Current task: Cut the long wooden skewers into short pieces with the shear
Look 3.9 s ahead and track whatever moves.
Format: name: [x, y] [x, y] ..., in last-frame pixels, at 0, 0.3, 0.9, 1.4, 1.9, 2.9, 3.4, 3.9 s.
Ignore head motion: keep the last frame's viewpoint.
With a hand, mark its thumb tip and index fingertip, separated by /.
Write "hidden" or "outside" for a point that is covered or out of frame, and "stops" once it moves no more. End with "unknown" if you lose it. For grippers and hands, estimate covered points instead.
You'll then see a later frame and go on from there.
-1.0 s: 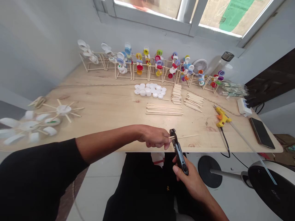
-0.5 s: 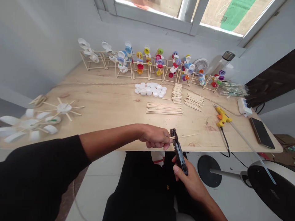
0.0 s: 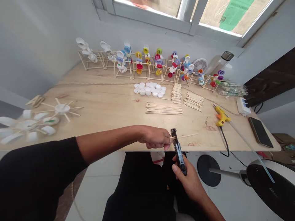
left hand: [174, 144]/[166, 150] [173, 143]/[166, 149] [175, 142]/[167, 149] [174, 141]/[168, 148] [172, 140]/[171, 148] [175, 140]/[173, 146] [176, 140]/[175, 141] [175, 137]/[175, 143]

